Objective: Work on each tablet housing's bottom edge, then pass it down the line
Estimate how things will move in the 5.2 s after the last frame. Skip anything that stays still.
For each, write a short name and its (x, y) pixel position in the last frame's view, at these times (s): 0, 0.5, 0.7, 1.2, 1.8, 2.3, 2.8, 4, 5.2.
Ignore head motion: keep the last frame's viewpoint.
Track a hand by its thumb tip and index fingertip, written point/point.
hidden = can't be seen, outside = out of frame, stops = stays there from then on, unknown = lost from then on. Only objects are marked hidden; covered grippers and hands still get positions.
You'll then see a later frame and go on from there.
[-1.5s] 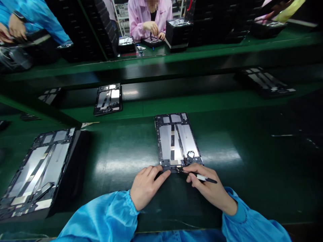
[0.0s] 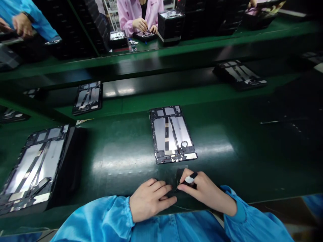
black tweezers with white wrap: (188, 181) (188, 148) (174, 141) (171, 142) (171, 142) (172, 142) (185, 147) (191, 125) (210, 102)
open tablet housing: (171, 134) (171, 134) (169, 133) (168, 131) (167, 131) (166, 129) (167, 128) (173, 125) (98, 83)
open tablet housing: (241, 73) (241, 73) (241, 73) (241, 73) (241, 73) (241, 73) (241, 73) (241, 73) (202, 91)
left hand: (168, 198)/(177, 197) (160, 179)/(166, 175) (155, 168)/(160, 164) (156, 168)/(160, 164) (156, 168)/(160, 164) (153, 169)/(162, 162) (154, 166)/(163, 162) (171, 158)/(175, 148) (169, 101)/(170, 93)
right hand: (177, 184)/(181, 186) (176, 152)/(180, 155) (162, 146)/(168, 148) (160, 148)/(166, 149) (161, 148)/(165, 149) (164, 146)/(168, 149) (175, 148)/(177, 153) (188, 119)/(180, 121) (204, 97)/(205, 92)

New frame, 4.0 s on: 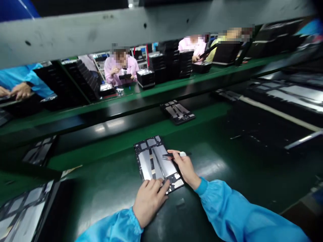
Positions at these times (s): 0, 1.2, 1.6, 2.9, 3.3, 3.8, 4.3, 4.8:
black tweezers with white wrap: (178, 155) (188, 130) (192, 182) (170, 199) (168, 201) (167, 202) (180, 200) (186, 193)
open tablet housing: (157, 165) (92, 143) stops
open tablet housing: (178, 111) (174, 128) (163, 172) (156, 167) (157, 167) stops
left hand: (168, 196)/(169, 183) (155, 135)/(155, 127) unknown
right hand: (173, 151)/(168, 152) (182, 128)/(182, 124) (183, 190)/(178, 169) (161, 198)/(155, 196) (161, 197)/(153, 197) (162, 196)/(153, 192) (169, 201)/(166, 201) (174, 194)/(172, 195)

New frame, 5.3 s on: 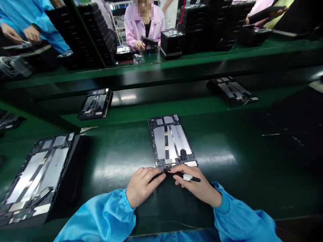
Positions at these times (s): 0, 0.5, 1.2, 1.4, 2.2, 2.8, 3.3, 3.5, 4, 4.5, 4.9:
black tweezers with white wrap: (186, 177) (195, 173) (189, 174) (199, 161) (174, 151) (174, 151) (183, 152) (185, 156) (186, 155) (185, 155) (197, 143)
left hand: (160, 182)/(167, 177) (166, 206)/(171, 199) (173, 203)/(177, 195) (171, 199)/(175, 191) (158, 177)/(161, 173) (157, 177)/(161, 173) (155, 177)/(163, 172) (155, 177)/(164, 172) (155, 176)/(166, 170) (160, 176)/(169, 168) (162, 177)/(166, 170)
right hand: (175, 175)/(170, 173) (184, 174)/(185, 177) (180, 178)/(183, 181) (184, 163)/(187, 169) (163, 156)/(168, 158) (163, 157)/(167, 159) (172, 154)/(176, 159) (176, 157)/(178, 163) (176, 157)/(178, 162) (176, 156)/(179, 162) (191, 140)/(187, 143)

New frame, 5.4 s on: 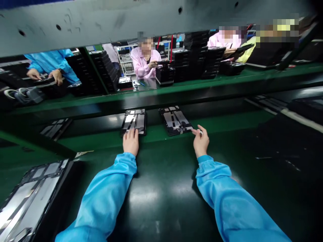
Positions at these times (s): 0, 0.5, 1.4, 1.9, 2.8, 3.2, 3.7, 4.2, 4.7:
black tweezers with white wrap: (200, 132) (191, 139) (176, 210) (173, 209) (171, 212) (172, 212) (187, 218) (192, 214) (182, 223)
open tablet housing: (134, 121) (92, 142) stops
open tablet housing: (176, 120) (170, 133) (162, 176) (162, 174) (164, 173) stops
left hand: (140, 139)/(144, 131) (155, 141)/(157, 134) (158, 207)/(162, 208) (157, 208)/(159, 205) (148, 219)/(157, 211) (149, 219)/(158, 212) (150, 218)/(159, 208) (149, 218)/(159, 210) (149, 219)/(158, 212)
right hand: (196, 129)/(195, 125) (186, 139)/(188, 131) (168, 203)/(160, 200) (163, 205)/(158, 199) (168, 207)/(156, 199) (168, 207)/(156, 199) (177, 213)/(165, 202) (180, 209)/(175, 211) (171, 222)/(163, 218)

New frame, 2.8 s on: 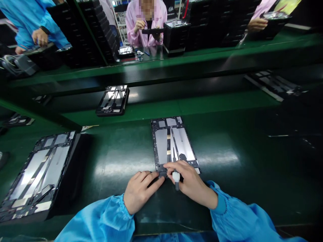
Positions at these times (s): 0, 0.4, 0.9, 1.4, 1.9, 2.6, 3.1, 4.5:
black tweezers with white wrap: (176, 178) (177, 178) (193, 182) (196, 180) (188, 186) (193, 182) (205, 169) (178, 158)
left hand: (155, 183)/(163, 177) (155, 182)/(164, 177) (156, 182)/(165, 175) (156, 182)/(165, 176) (155, 183)/(163, 177) (171, 201)/(180, 197) (169, 199)/(178, 196) (158, 183)/(162, 179)
right hand: (173, 174)/(162, 168) (173, 174)/(163, 167) (183, 178)/(172, 170) (185, 176)/(180, 177) (177, 185)/(169, 182) (182, 185)/(185, 187) (188, 170)/(191, 176) (167, 162)/(172, 164)

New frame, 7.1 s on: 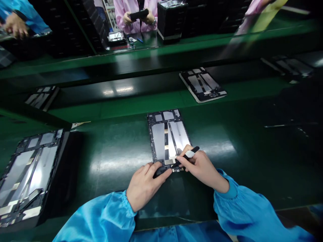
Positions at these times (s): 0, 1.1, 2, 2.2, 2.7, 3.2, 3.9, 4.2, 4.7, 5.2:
black tweezers with white wrap: (188, 155) (211, 92) (212, 157) (193, 167) (177, 173) (175, 175) stops
open tablet housing: (169, 138) (124, 89) stops
open tablet housing: (202, 84) (194, 81) (176, 147) (175, 148) (172, 143) (174, 140) (173, 138) stops
left hand: (159, 177)/(169, 170) (179, 104)/(180, 97) (158, 168)/(157, 153) (162, 163)/(164, 164) (163, 174)/(164, 174) (159, 177)/(162, 174) (156, 176)/(155, 167) (156, 176)/(155, 168) (156, 176)/(155, 169) (157, 180)/(161, 175)
right hand: (177, 156)/(182, 162) (210, 89)/(212, 87) (195, 162)/(195, 147) (180, 164)/(177, 156) (169, 171)/(164, 168) (171, 170)/(162, 168) (174, 171)/(161, 166) (176, 172)/(161, 167) (175, 171)/(161, 167) (173, 170)/(162, 166)

